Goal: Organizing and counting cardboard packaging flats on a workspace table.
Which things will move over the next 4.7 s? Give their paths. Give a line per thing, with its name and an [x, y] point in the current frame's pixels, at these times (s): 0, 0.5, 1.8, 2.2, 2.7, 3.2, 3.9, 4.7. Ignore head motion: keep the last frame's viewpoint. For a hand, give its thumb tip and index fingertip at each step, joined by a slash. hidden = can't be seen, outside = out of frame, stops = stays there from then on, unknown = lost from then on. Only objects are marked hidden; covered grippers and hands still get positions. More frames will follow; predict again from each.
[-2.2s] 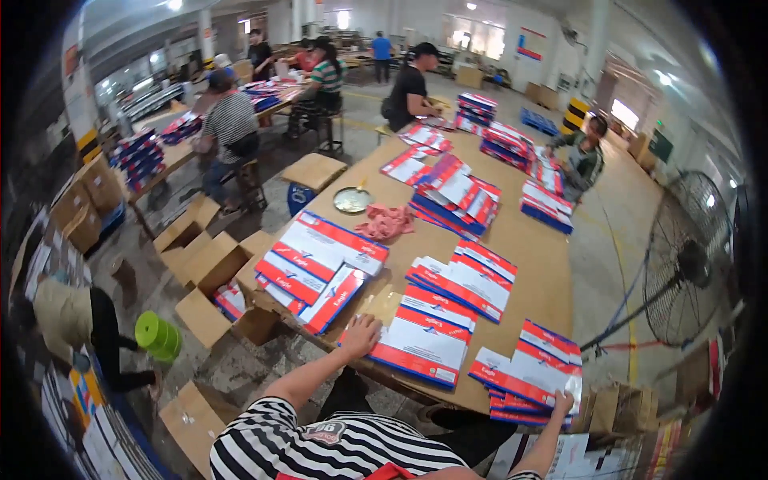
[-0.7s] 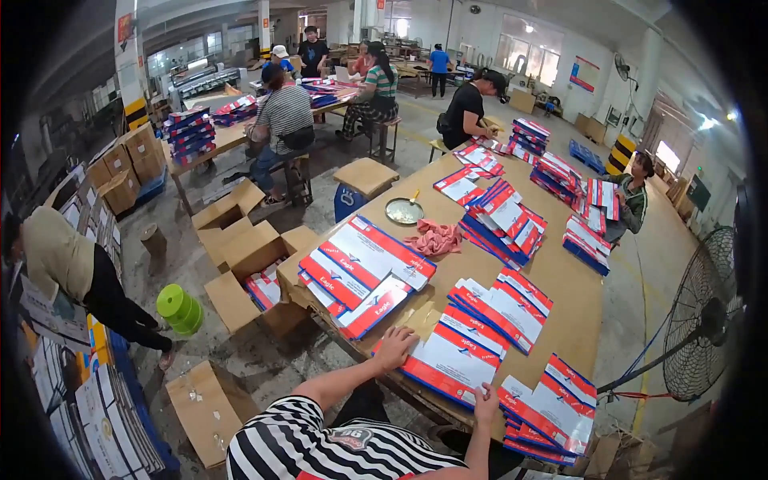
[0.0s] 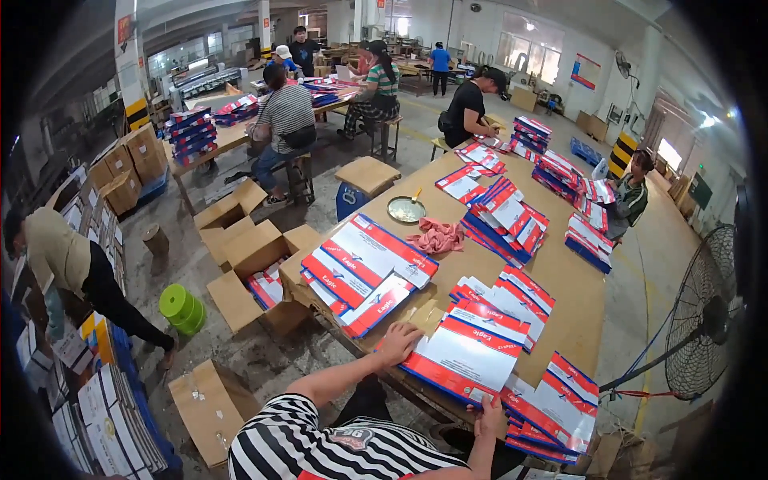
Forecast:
red, white and blue Eagle carton flat: [470, 352] [497, 345] [538, 339] [539, 331] [539, 333] [535, 334] [523, 343] [551, 327]
left hand: [412, 343]/[421, 333] [430, 347]/[440, 328] [426, 370]/[440, 370] [426, 370]/[435, 369] [422, 367]/[434, 368] [428, 358]/[434, 358] [429, 368]/[437, 359] [433, 359]/[439, 355]
right hand: [486, 393]/[488, 385] [532, 402]/[536, 393] [555, 420]/[558, 407] [555, 423]/[558, 410] [553, 427]/[558, 412] [551, 420]/[555, 406] [548, 412]/[545, 403] [559, 432]/[568, 418]

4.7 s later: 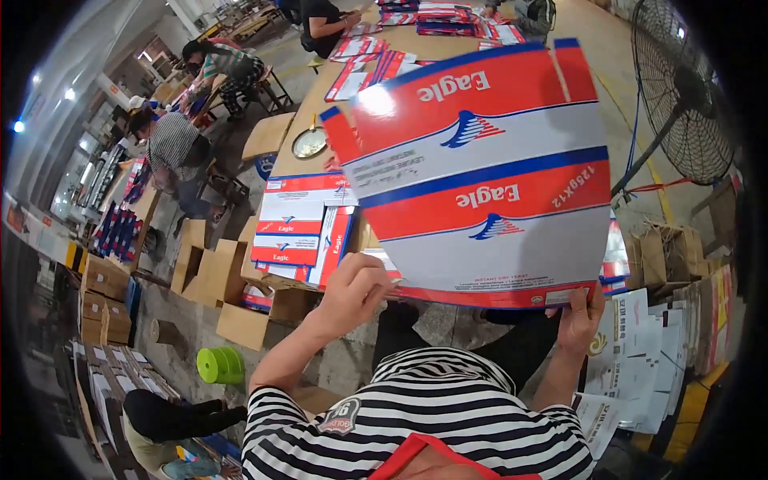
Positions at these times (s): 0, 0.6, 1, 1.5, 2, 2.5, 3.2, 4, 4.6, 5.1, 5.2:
red, white and blue Eagle carton flat: [480, 186] [506, 221] [574, 178] [581, 238] stops
red, white and blue Eagle carton flat: hidden hidden [442, 249] [442, 249] [442, 249] [441, 244] [475, 213] [484, 217] [469, 167] [464, 156] [464, 156]
left hand: [386, 284]/[384, 280] [386, 297]/[391, 293] [399, 265]/[388, 235] [383, 268]/[379, 251] [381, 267]/[384, 252] [381, 270]/[385, 252] [389, 275]/[381, 260] [379, 281]/[381, 285] [381, 239]/[368, 214] [389, 270]/[386, 255] [381, 271]/[379, 256]
right hand: [579, 289]/[581, 268] [572, 281]/[568, 267] [605, 237]/[601, 232] [609, 265]/[610, 268] [476, 282]/[483, 269] [495, 265]/[495, 259] [542, 276]/[542, 260] [550, 266]/[544, 254] [507, 202]/[504, 197] [495, 206]/[507, 201] [474, 249]/[481, 238]

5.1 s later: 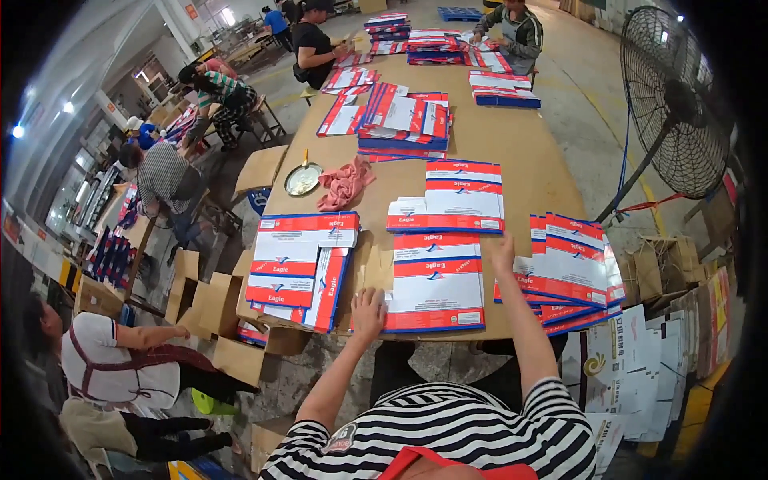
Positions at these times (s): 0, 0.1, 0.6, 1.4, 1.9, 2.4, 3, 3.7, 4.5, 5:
red, white and blue Eagle carton flat: [437, 283] [437, 283] [436, 284] [465, 281] [471, 266] [469, 277] [480, 266] [449, 286] [438, 211] [438, 211]
left hand: [384, 306]/[380, 291] [375, 307]/[373, 292] [381, 304]/[382, 287] [394, 317]/[388, 303] [389, 320]/[382, 314] [388, 331]/[385, 322] [385, 340]/[386, 338] [408, 305]/[406, 299] [385, 309]/[382, 291] [390, 307]/[388, 291]
right hand: [488, 237]/[500, 231] [467, 281]/[475, 269] [468, 311]/[476, 296] [514, 305]/[512, 293] [531, 304]/[528, 290] [536, 310]/[534, 291] [539, 299]/[535, 281] [531, 300]/[538, 279] [485, 255]/[496, 242] [474, 318]/[482, 302]

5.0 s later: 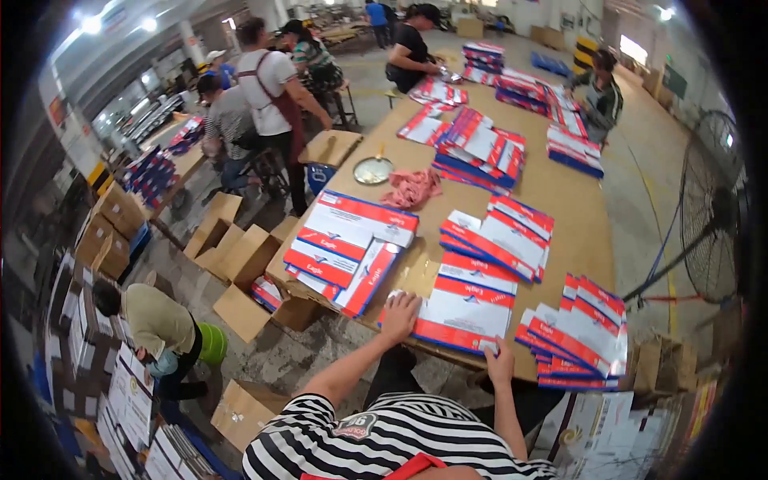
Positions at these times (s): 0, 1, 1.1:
red, white and blue Eagle carton flat: [469, 306] [501, 302] [501, 299]
left hand: [414, 313]/[417, 297] [433, 319]/[436, 303] [433, 318]/[435, 302]
right hand: [487, 347]/[498, 335] [540, 340]/[543, 327] [542, 339]/[544, 325]

